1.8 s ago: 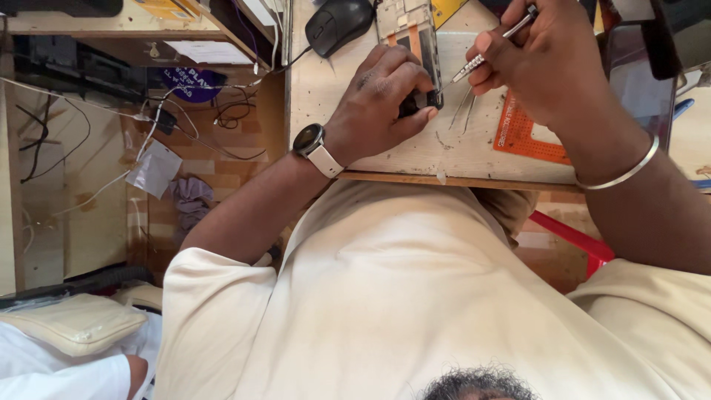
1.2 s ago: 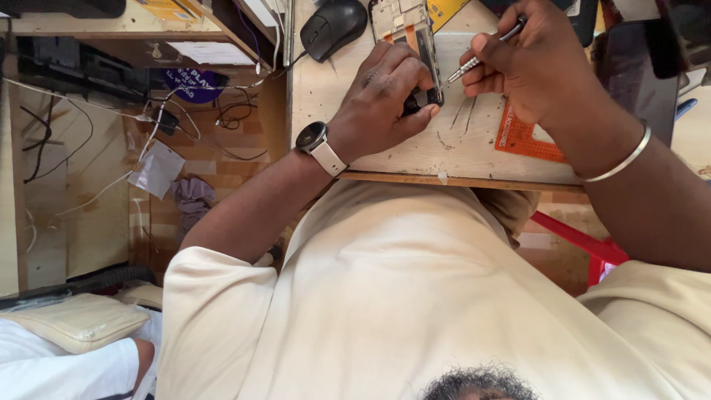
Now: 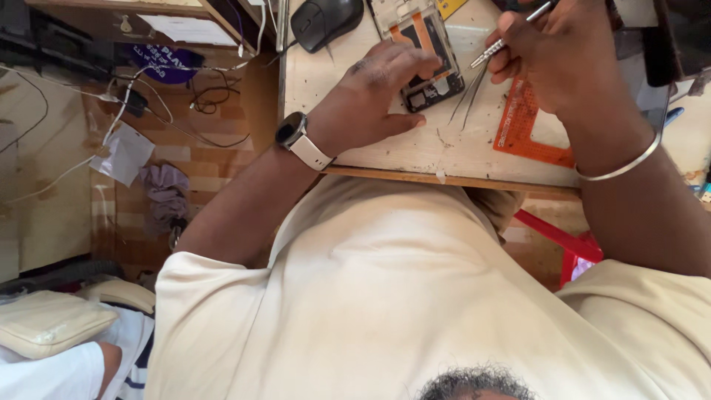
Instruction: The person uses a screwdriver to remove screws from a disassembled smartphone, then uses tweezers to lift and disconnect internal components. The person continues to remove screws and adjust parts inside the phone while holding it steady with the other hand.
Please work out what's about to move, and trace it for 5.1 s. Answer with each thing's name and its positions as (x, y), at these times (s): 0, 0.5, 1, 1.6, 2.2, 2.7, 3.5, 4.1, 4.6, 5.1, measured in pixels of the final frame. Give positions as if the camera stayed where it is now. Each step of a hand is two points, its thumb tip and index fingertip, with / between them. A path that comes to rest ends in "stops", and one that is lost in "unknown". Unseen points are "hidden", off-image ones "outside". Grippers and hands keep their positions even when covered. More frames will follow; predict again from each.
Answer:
silver precision screwdriver: (508, 37) (506, 38) (463, 88) (454, 86) (454, 84) (458, 95) (460, 71) (514, 33) (502, 59) (490, 53)
left hand: (418, 123)/(435, 65) (416, 116)/(427, 86) (417, 118)/(415, 96) (418, 115)/(412, 95) (419, 116)/(412, 96) (421, 116)/(414, 98) (415, 116)/(408, 103) stops
right hand: (507, 18)/(512, 17) (489, 35)/(510, 19) (441, 94)/(452, 71) (448, 92)/(448, 79) (447, 93)/(449, 75) (467, 98)/(447, 87) (465, 65)/(469, 49) (501, 33)/(499, 29) (479, 38)/(496, 27) (486, 50)/(497, 25)

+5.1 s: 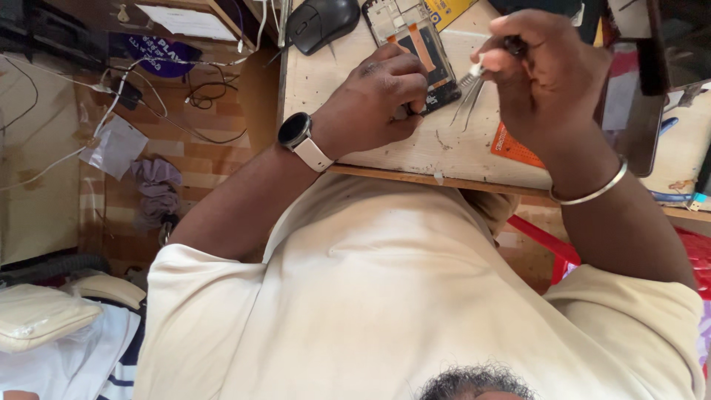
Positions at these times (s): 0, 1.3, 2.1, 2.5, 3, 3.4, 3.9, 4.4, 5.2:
silver precision screwdriver: (494, 58) (461, 62) (457, 59) (459, 57) (462, 54) (450, 64) (448, 65) (444, 66) (469, 40)
left hand: (415, 120)/(411, 107) (416, 119)/(411, 106) (413, 98)/(414, 81) (417, 95)/(416, 80) (420, 98)/(416, 83) (417, 97)/(417, 81) (415, 96)/(415, 81) (416, 96)/(416, 79) (429, 102)/(419, 85)
right hand: (491, 54)/(502, 30) (441, 65)/(465, 16) (445, 61)/(458, 5) (445, 60)/outside (451, 59)/(475, 5) (441, 74)/(449, 31) (445, 74)/(446, 32) (438, 78)/(449, 19) (456, 57)/outside

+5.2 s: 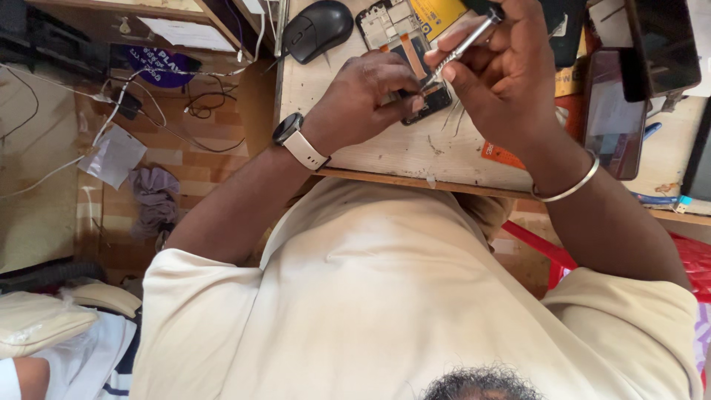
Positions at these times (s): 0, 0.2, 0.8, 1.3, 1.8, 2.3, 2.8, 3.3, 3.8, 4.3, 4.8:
silver precision screwdriver: (459, 50) (485, 34) (446, 90) (442, 89) (498, 50) (485, 49) (441, 80) (473, 70) (461, 83) stops
black phone speaker module: (428, 106) (425, 106) (425, 106) (426, 108) (458, 70) (457, 70) (457, 68) (457, 66) (457, 66) (457, 66) hidden
left hand: (422, 110)/(412, 94) (420, 104)/(409, 93) (389, 107)/(363, 104) (393, 129)/(395, 83) (393, 130)/(393, 86) (405, 107)/(399, 72) (418, 105)/(417, 94) (381, 74)/(377, 63) (395, 92)/(381, 46) (419, 142)/(395, 20) (420, 134)/(394, 8)
right hand: (447, 66)/outside (471, 41)/outside (441, 123)/(439, 87) (445, 112)/(443, 89) (483, 69)/(494, 56) (477, 61)/(473, 58) (422, 95)/(426, 88) (441, 104)/(474, 86) (453, 106)/(468, 90) (449, 121)/(459, 83) (449, 116)/(452, 76)

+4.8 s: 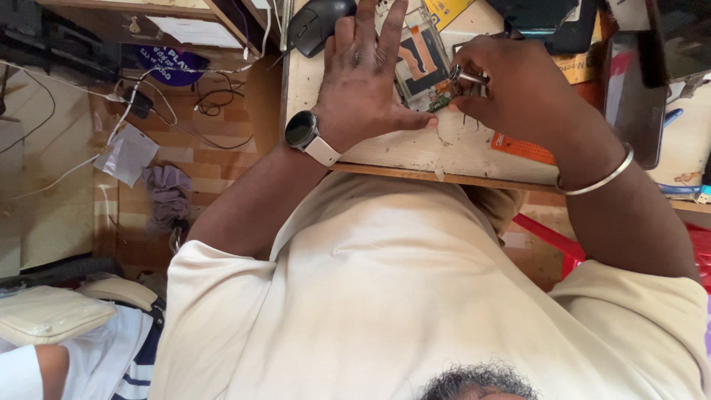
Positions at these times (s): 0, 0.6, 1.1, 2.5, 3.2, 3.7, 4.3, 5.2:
disassembled smartphone frame: (417, 50) (422, 41) (418, 1) outside outside (429, 5) (423, 0) (430, 19)
silver precision screwdriver: (468, 77) (475, 60) (477, 30) (451, 57) (441, 69) (449, 74) (442, 74) (448, 92)
left hand: (429, 127)/outside (431, 121)/outside (411, 56)/(414, 36) (418, 56)/(416, 30) (420, 64)/(414, 38) (419, 66)/(416, 40) (415, 59)/(413, 39) (415, 68)/(418, 52)
right hand: (458, 107)/(461, 66) (457, 81)/(462, 64) (451, 51)/(467, 32) (435, 65)/(438, 45) (437, 82)/(443, 64) (438, 83)/(438, 58) (450, 71)/(437, 53) (450, 83)/(431, 75)

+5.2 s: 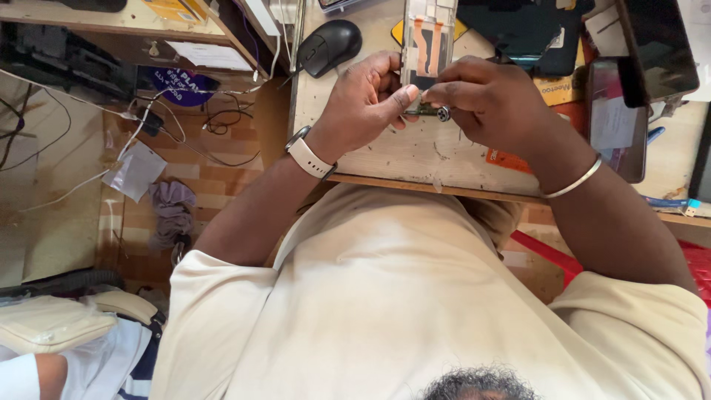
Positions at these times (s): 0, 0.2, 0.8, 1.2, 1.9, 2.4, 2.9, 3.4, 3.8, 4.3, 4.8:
disassembled smartphone frame: (428, 47) (429, 45) (430, 41) (426, 39) (421, 42) (424, 46) (411, 27) (410, 24) (385, 49) (384, 56) (380, 59)
silver precision screwdriver: (446, 112) (442, 119) (451, 117) (446, 120) (426, 123) (427, 122) (489, 58) (490, 54) (466, 84) (474, 86) (436, 125)
left hand: (414, 91)/(417, 76) (412, 89)/(417, 75) (414, 86)/(420, 74) (412, 84)/(417, 70) (414, 89)/(416, 74) (415, 88)/(417, 72) (405, 76)/(405, 63) (401, 71)/(401, 58) (385, 100)/(386, 77) (387, 111)/(382, 82) (391, 115)/(384, 84)
right hand: (447, 105)/(429, 97) (441, 105)/(433, 94) (448, 93)/(442, 86) (429, 119)/(427, 84) (423, 99)/(430, 90) (429, 103)/(433, 94) (468, 65)/(472, 65) (464, 59)/(468, 71) (442, 98)/(445, 76) (438, 92)/(448, 80) (436, 114)/(423, 95)

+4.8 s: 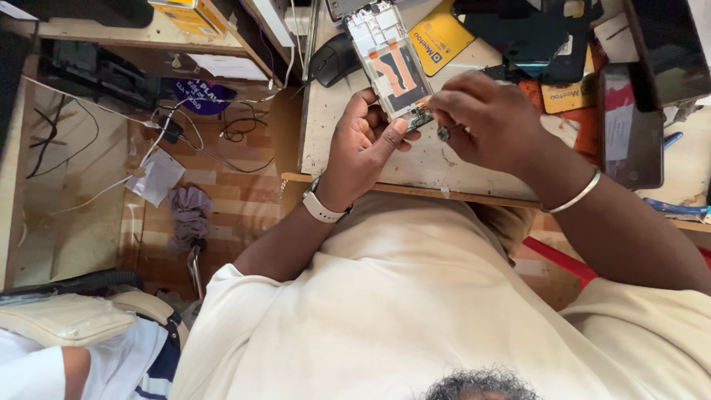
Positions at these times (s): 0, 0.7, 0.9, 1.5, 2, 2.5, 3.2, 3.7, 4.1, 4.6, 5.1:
disassembled smartphone frame: (391, 69) (378, 65) (377, 66) (374, 66) (371, 65) (386, 68) (393, 67) (397, 69) (392, 65) (404, 71) (423, 85)
silver precision screwdriver: (446, 132) (491, 101) (484, 115) (483, 111) (480, 117) (463, 114) (513, 336) (562, 391) (502, 111) (498, 58) (431, 97)
left hand: (401, 122)/(394, 92) (392, 115)/(384, 88) (388, 114)/(380, 89) (384, 111)/(380, 88) (377, 106)/(377, 86) (382, 112)/(383, 94) (388, 112)/(391, 87) (397, 115)/(401, 93) (393, 108)/(393, 84) (396, 124)/(399, 92) (416, 145)/(414, 105)
right hand: (446, 121)/(433, 103) (451, 106)/(451, 91) (446, 118)/(444, 105) (446, 120)/(440, 103) (441, 121)/(431, 103) (453, 112)/(433, 96) (602, 387)/(478, 392) (614, 384)/(484, 397) (454, 94)/(438, 76) (464, 66)/(467, 53) (412, 107)/(430, 85)

